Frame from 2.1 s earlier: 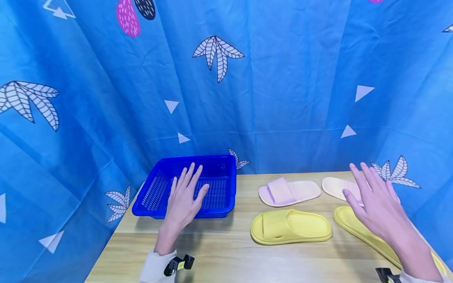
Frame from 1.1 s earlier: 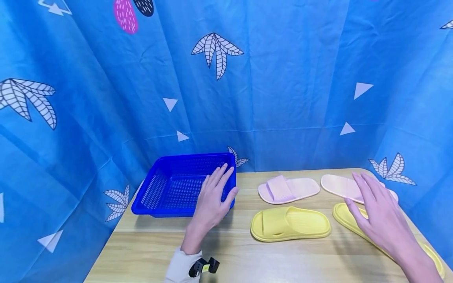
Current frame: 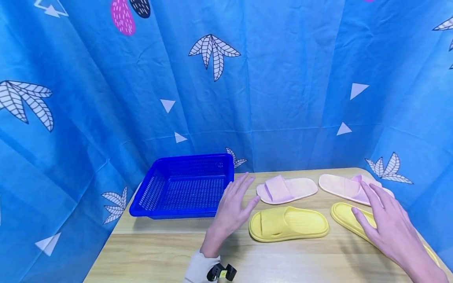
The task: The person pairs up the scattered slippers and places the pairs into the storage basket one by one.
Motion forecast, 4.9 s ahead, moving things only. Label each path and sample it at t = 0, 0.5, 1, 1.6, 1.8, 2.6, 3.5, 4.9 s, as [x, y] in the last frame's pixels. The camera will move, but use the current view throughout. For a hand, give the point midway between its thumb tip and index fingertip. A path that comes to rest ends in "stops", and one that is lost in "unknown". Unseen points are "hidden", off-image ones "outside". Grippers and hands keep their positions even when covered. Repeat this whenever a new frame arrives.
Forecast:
left hand: [254, 187] [263, 192] [268, 197] [271, 200] [273, 202] [278, 209] [281, 218] [284, 227]
right hand: [355, 195] [361, 200] [363, 203] [365, 206] [366, 208] [368, 212] [371, 216] [380, 234]

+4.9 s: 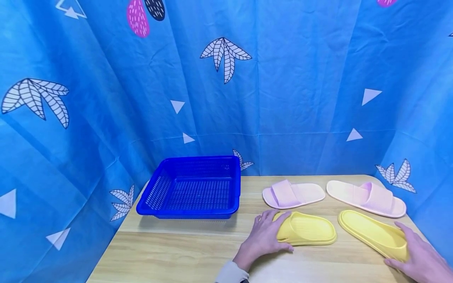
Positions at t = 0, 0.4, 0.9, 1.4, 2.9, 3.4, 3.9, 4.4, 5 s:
yellow slipper: [297, 229] [297, 229] [298, 230] [296, 230] [290, 213] [278, 207] [261, 199] [248, 196] [232, 195]
yellow slipper: [389, 240] [390, 240] [390, 240] [390, 237] [383, 214] [374, 208] [361, 199] [354, 195] [351, 196]
right hand: [390, 243] [391, 246] [390, 245] [391, 240] [381, 216] [373, 210] [359, 203] [352, 199] [351, 199]

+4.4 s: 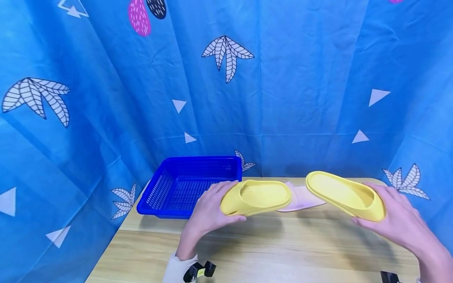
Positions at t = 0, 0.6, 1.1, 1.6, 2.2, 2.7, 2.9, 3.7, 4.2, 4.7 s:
yellow slipper: [248, 199] [233, 197] [228, 197] [227, 197] [229, 198] [233, 200] [233, 201] [244, 205] [248, 207] [251, 208]
yellow slipper: [359, 200] [356, 201] [347, 202] [336, 206] [328, 209] [324, 210] [321, 211] [313, 213] [310, 214] [305, 215]
left hand: [239, 201] [224, 200] [219, 199] [219, 200] [221, 202] [225, 203] [225, 204] [234, 208] [239, 210] [241, 212]
right hand: [356, 204] [355, 204] [345, 204] [337, 209] [329, 212] [328, 212] [325, 212] [321, 216] [318, 217] [314, 216]

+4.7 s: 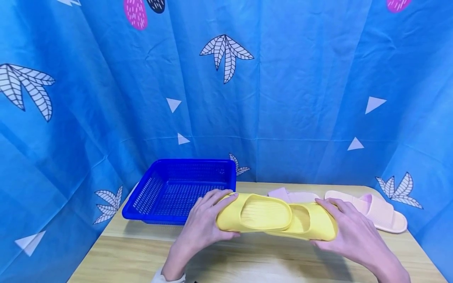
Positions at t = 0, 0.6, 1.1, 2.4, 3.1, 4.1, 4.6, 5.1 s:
yellow slipper: [247, 213] [250, 214] [251, 215] [260, 220] [257, 219] [254, 216] stops
yellow slipper: [303, 221] [300, 221] [298, 222] [293, 226] [292, 226] [290, 224] stops
left hand: [236, 217] [239, 218] [239, 218] [248, 223] [243, 220] stops
right hand: [312, 223] [308, 223] [307, 222] [298, 226] [301, 226] [302, 224] [301, 225] [298, 225]

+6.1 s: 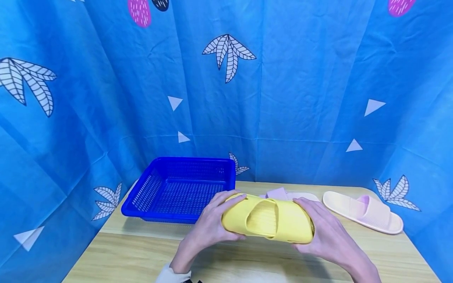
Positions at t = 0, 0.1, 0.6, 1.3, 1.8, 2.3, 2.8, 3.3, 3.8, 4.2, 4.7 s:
yellow slipper: [258, 217] [259, 217] [260, 217] [266, 218] [267, 218] [265, 217] [265, 217] [264, 215] [266, 213] stops
left hand: [244, 219] [244, 219] [245, 220] [251, 220] [250, 221] [248, 220] [246, 218] [241, 216] [228, 205] [213, 201] [199, 197]

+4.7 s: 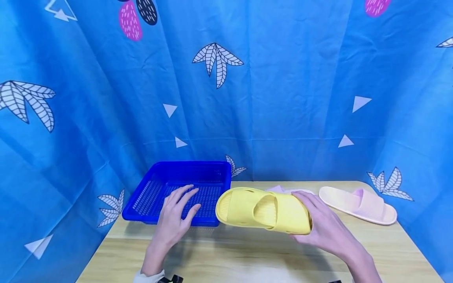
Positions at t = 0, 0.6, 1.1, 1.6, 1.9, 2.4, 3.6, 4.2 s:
yellow slipper: [261, 209] [263, 208] [262, 208] [261, 209] [262, 209] [263, 208] [263, 207] [260, 200]
left hand: [196, 199] [181, 202] [167, 204] [158, 207] [156, 210] [154, 213] stops

